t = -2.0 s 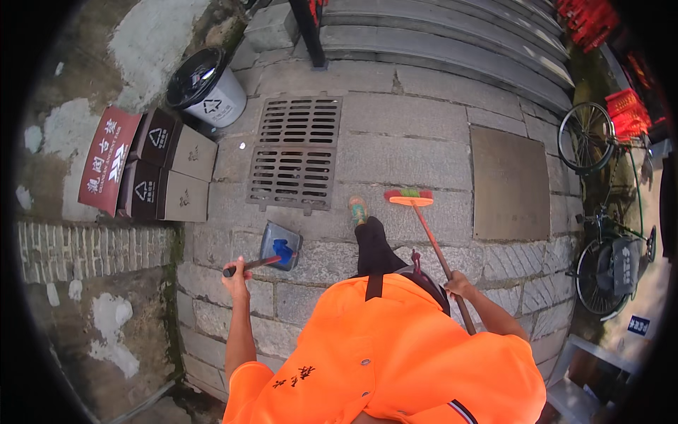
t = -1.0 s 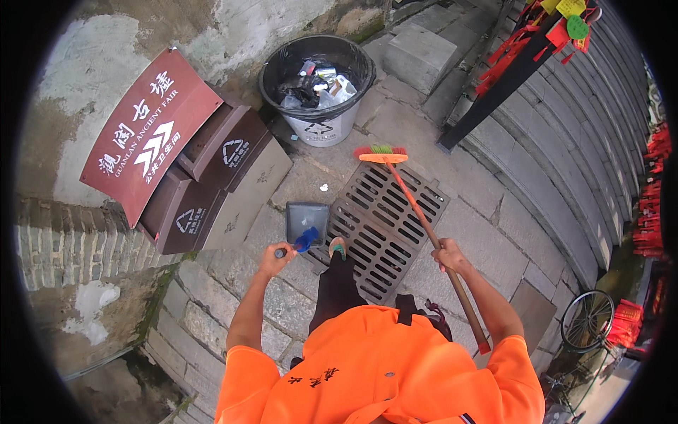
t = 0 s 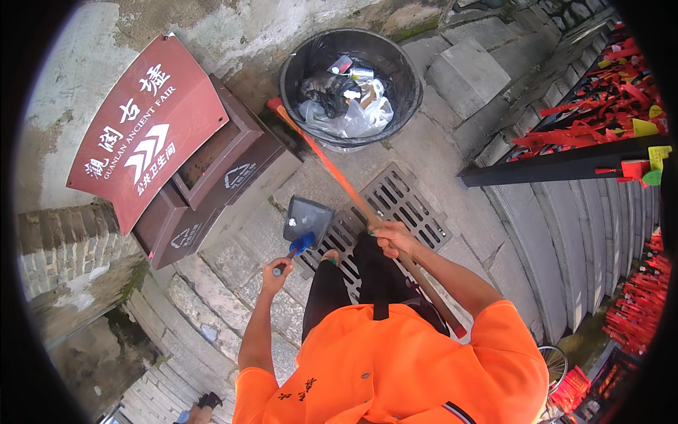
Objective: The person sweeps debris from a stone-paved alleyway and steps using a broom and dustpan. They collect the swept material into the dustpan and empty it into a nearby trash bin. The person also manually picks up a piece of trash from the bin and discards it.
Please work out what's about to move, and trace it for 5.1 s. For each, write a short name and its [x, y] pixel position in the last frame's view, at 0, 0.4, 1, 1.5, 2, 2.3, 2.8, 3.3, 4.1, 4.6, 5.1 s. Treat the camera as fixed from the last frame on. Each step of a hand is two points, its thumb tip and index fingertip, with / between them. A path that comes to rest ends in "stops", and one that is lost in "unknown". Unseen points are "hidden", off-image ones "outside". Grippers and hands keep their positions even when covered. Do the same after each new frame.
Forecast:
orange broom with wooden handle: [355, 196] [354, 179] [364, 182] [367, 200] [360, 214] [415, 238] [465, 247] [477, 249] [479, 246] [505, 186] [500, 104]
gray long-handled dustpan with blue cloth: [307, 225] [316, 216] [307, 222] [302, 225] [302, 227] [305, 229] [364, 273] [579, 166] [528, 191] [387, 247] [333, 187]
small white paper scrap: [291, 223] [295, 225] [294, 226] [295, 227] [295, 227] [295, 227] [283, 224] [304, 61] hidden hidden hidden
left hand: [291, 267]/[289, 264] [298, 274]/[296, 271] [297, 269]/[295, 267] [297, 271]/[295, 269] [301, 269]/[298, 266] [302, 261]/[299, 262] [208, 339]/[219, 352] [568, 204]/[562, 228] [643, 216]/[600, 332] [317, 231]/[321, 259] [303, 222]/[311, 228]
right hand: [377, 232]/[372, 231] [375, 206]/[375, 209] [397, 211]/[392, 214] [406, 228]/[399, 229] [391, 241]/[387, 247] [446, 282]/[442, 282] [465, 277]/[467, 280] [482, 280]/[479, 284] [489, 278]/[485, 281] [507, 212]/[506, 213] [500, 101]/[494, 100]

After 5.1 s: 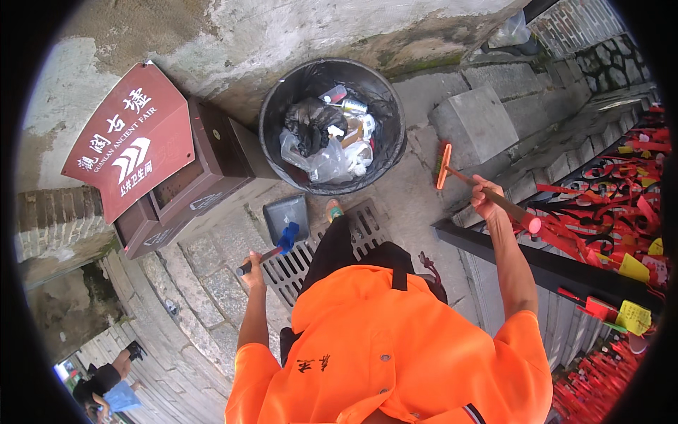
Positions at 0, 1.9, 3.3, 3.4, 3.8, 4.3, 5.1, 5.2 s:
orange broom with wooden handle: [477, 187] [412, 58] stops
gray long-handled dustpan with blue cloth: [287, 224] [280, 199] [283, 200] [283, 200] [289, 229] [292, 232] [294, 222] [295, 220]
silver and yellow drink can with straw: [354, 106] [354, 106] [354, 106] [354, 106] [351, 111] [355, 132] [353, 146] [353, 147]
crumpled black plastic bag: [310, 124] [311, 122] [315, 110] stops
left hand: [252, 252]/[259, 257] [269, 268]/[269, 272] [269, 268]/[270, 271] [268, 268]/[269, 271] [263, 275]/[264, 281] stops
right hand: [481, 180]/[476, 176] [330, 118]/[325, 118] [350, 87]/[348, 85] [363, 95]/[362, 92] [356, 118]/[357, 105] [359, 142]/[361, 128] [354, 140]/[354, 148] [354, 142]/[353, 150]

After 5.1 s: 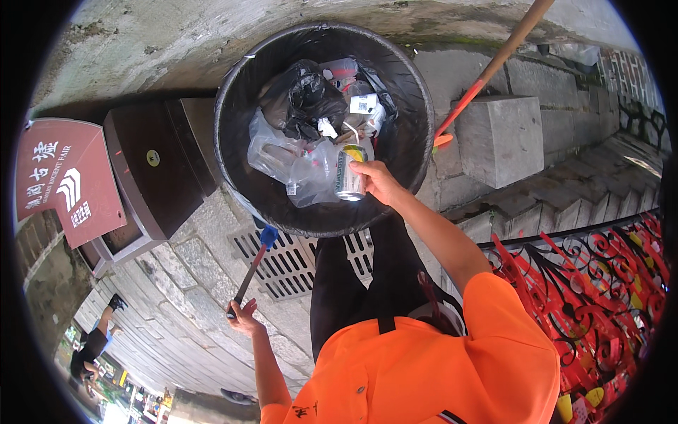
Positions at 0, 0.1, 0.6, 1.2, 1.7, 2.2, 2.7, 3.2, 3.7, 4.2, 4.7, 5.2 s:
gray long-handled dustpan with blue cloth: [266, 235] [267, 234] [271, 239] [268, 245] [263, 229] [254, 237] [240, 195] [256, 220] [261, 228] [250, 213] [247, 221] [252, 220]
silver and yellow drink can with straw: [351, 173] [350, 177] [339, 188] [360, 174] [315, 155] [171, 170] [165, 170] hidden hidden hidden hidden hidden
clear plastic bag with barcode label: [297, 164] [297, 164] [297, 164] [297, 164] [297, 164] [297, 164] [297, 164] [297, 164] [301, 164] [323, 136] [318, 144] [310, 159]
right hand: [354, 164]/[352, 170] [352, 171]/[349, 175] [337, 191]/[346, 175] [361, 172]/[374, 163] [310, 158]/[319, 144] [180, 177]/[180, 163] [174, 195]/[173, 176] [263, 172]/[259, 167] [330, 189]/[311, 172] [385, 94]/[385, 82] [367, 112]/[369, 101] [359, 144]/[352, 115]

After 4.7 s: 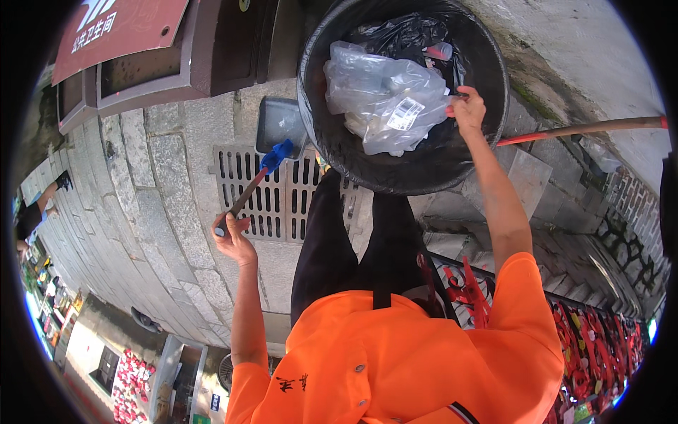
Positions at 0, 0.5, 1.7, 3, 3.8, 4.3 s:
orange broom with wooden handle: [567, 130] [567, 130] [568, 173] [559, 204] [482, 272] [492, 295]
gray long-handled dustpan with blue cloth: [281, 132] [285, 135] [291, 163] [270, 182] [298, 161] [304, 182]
clear plastic bag with barcode label: [386, 99] [375, 107] stops
left hand: [228, 215]/[226, 214] [226, 214]/[223, 213] [232, 213]/[228, 213] [222, 222]/[219, 225] [261, 201]/[256, 194] [245, 200]/[243, 199]
right hand: [450, 100]/[454, 92] [430, 120]/[438, 94] [532, 169]/[531, 168] [540, 201]/[537, 200] [475, 275]/[472, 276] [478, 292]/[476, 289]

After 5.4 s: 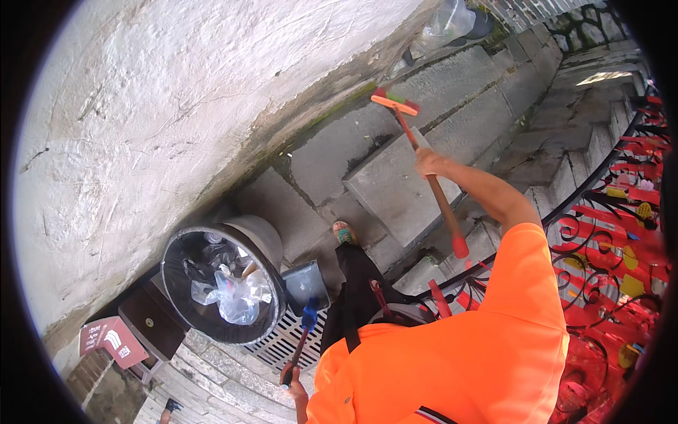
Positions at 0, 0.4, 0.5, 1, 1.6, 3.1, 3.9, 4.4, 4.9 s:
orange broom with wooden handle: [422, 157] [458, 153] [451, 145] [395, 198] [402, 195] [425, 166] [435, 167] [356, 223] [421, 180]
gray long-handled dustpan with blue cloth: [305, 289] [321, 265] [321, 264] [322, 253] [314, 240] [302, 208] [285, 188] [269, 193] [273, 196]
left hand: [297, 369]/[290, 365] [305, 334]/[301, 331] [307, 332]/[303, 329] [310, 324]/[305, 320] [316, 315]/[309, 309] [302, 247]/[295, 241] [267, 213]/[263, 208] [252, 206]/[248, 202] [264, 224]/[261, 217]
right hand: [424, 170]/[424, 169] [458, 158]/[460, 166] [447, 153]/[446, 157] [386, 204]/[386, 206] [412, 211]/[415, 213] [452, 188]/[441, 171] [453, 191]/[446, 175] [390, 248]/[375, 225] [426, 201]/[418, 183]

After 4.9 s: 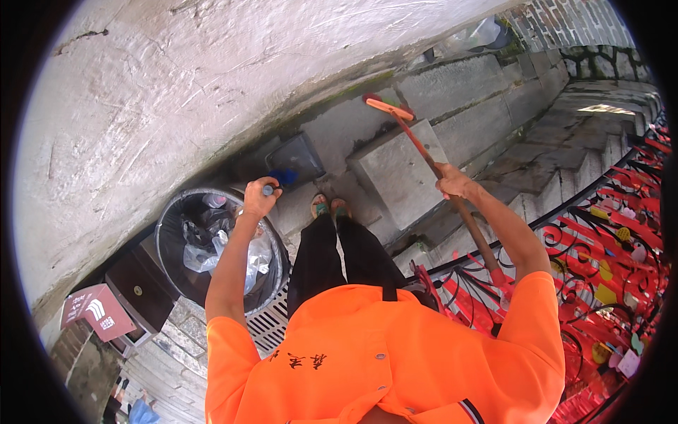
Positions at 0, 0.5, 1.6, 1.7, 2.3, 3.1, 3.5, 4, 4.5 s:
orange broom with wooden handle: [435, 170] [426, 179] [379, 217] [382, 218] [389, 224] [382, 237] [383, 197] [412, 251] [449, 210]
gray long-handled dustpan with blue cloth: [292, 164] [294, 172] [295, 176] [295, 177] [315, 212] [310, 237] [312, 238] [316, 244] [350, 233]
left hand: [279, 192]/[277, 185] [278, 201]/[276, 194] [284, 200]/[281, 194] [285, 200]/[281, 195] [302, 230]/[297, 231] [315, 269]/[311, 268] [319, 275]/[315, 274] [324, 274]/[319, 272] [318, 280]/[314, 282]
right hand: [438, 189]/[431, 172] [450, 211]/[439, 187] [395, 245]/[389, 220] [401, 245]/[394, 221] [415, 244]/[404, 228] [410, 249]/[393, 233] [410, 222]/[390, 200] [450, 274]/[432, 253] [466, 243]/[456, 218]

